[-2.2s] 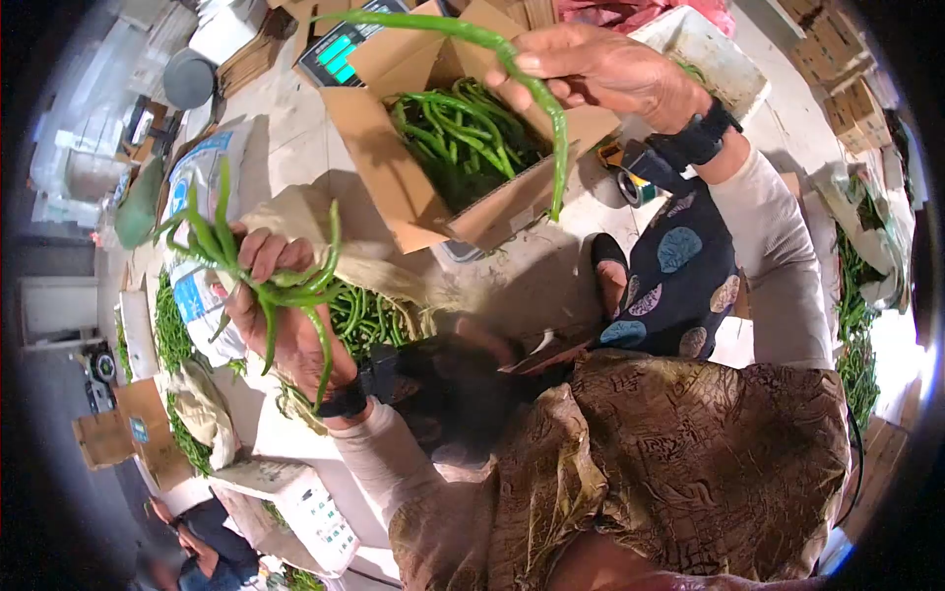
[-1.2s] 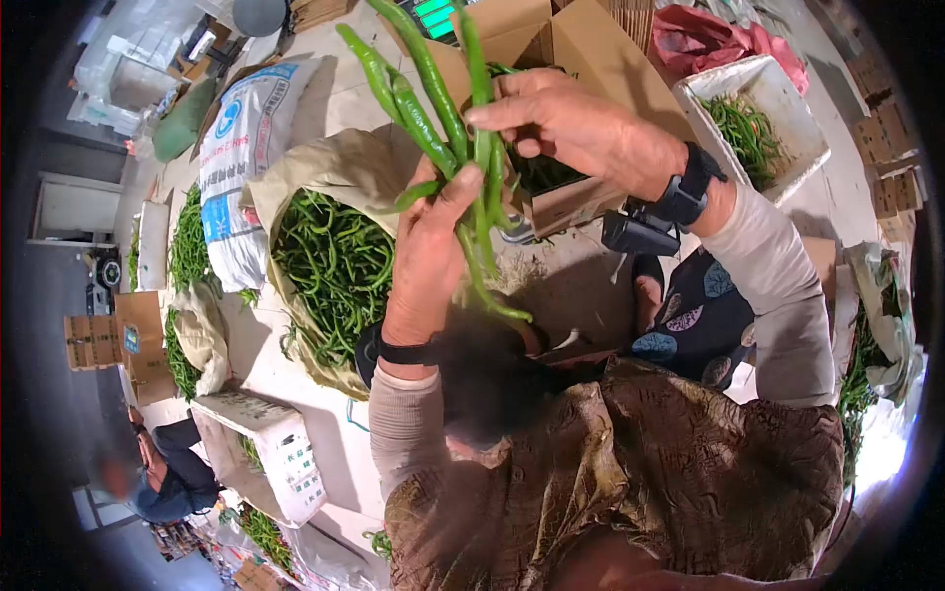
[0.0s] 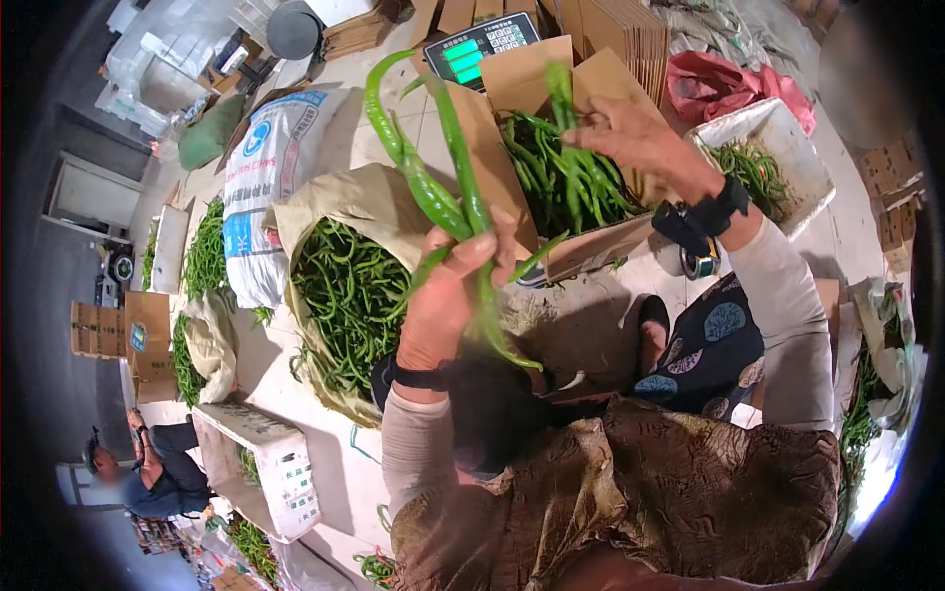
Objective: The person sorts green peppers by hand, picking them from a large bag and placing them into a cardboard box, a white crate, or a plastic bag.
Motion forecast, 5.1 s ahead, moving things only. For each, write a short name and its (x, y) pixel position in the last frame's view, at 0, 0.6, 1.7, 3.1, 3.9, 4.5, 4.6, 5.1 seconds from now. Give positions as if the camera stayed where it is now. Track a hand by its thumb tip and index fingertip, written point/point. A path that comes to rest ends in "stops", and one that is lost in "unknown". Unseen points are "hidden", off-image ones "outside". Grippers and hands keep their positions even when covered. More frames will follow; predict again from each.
bunch of green peppers: (450, 207) (437, 214) (451, 224) (458, 241) (488, 190) (487, 153) (507, 162) hidden
long hooked green pepper: (458, 148) (559, 138) (603, 102) hidden hidden hidden hidden hidden
long slender green pepper: (387, 130) (394, 145) (392, 138) (550, 191) (565, 195) (677, 161) (681, 160) (635, 145)
thick curved green pepper: hidden hidden (430, 214) (467, 236) (520, 192) (663, 170) (672, 169) (634, 139)
left hand: (492, 237)/(503, 217) (469, 216)/(483, 204) (452, 241)/(503, 196) (455, 198)/(493, 185) (507, 182)/(513, 184) (504, 135)/(499, 132) (523, 150)/(513, 148) (637, 117)/(627, 125)
right hand: (562, 141)/(579, 137) (555, 146)/(543, 160) (582, 84)/(600, 93) (513, 203)/(518, 202) (529, 208)/(534, 217) (675, 122)/(645, 136) (684, 129)/(654, 138) (633, 157)/(627, 161)

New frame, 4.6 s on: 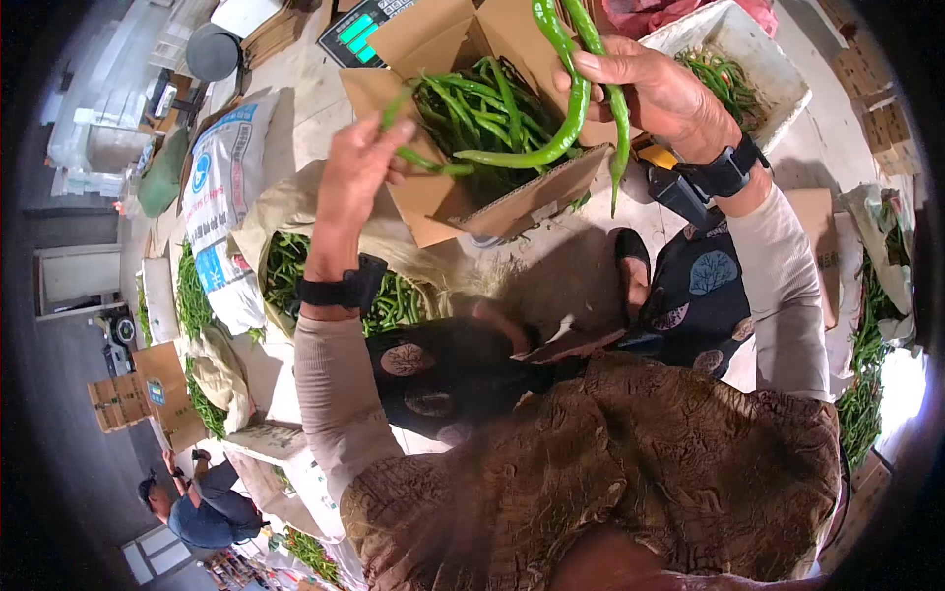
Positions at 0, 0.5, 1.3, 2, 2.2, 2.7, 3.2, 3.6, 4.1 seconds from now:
long slender green pepper: (611, 86) (554, 80) (545, 91) (543, 133) (543, 133) (543, 133) hidden hidden hidden
thick curved green pepper: (576, 111) (521, 85) (506, 92) hidden hidden hidden hidden hidden hidden
handful of green peppers: hidden hidden hidden hidden hidden hidden (362, 365) (416, 370) (417, 374)
left hand: (412, 128)/(408, 125) (511, 57)/(511, 69) (527, 41)/(517, 61) (429, 51)/(434, 56) (286, 172)/(299, 156) (398, 387)/(396, 384) (363, 360)/(362, 363) (412, 384)/(406, 370) (442, 368)/(438, 353)
right hand: (578, 56)/(547, 76) (519, 109)/(526, 110) (504, 105)/(532, 91) (568, 73)/(558, 73) (556, 123)/(547, 122) (507, 298)/(503, 293) (491, 305)/(494, 293) (455, 313)/(459, 300) (473, 319)/(469, 305)

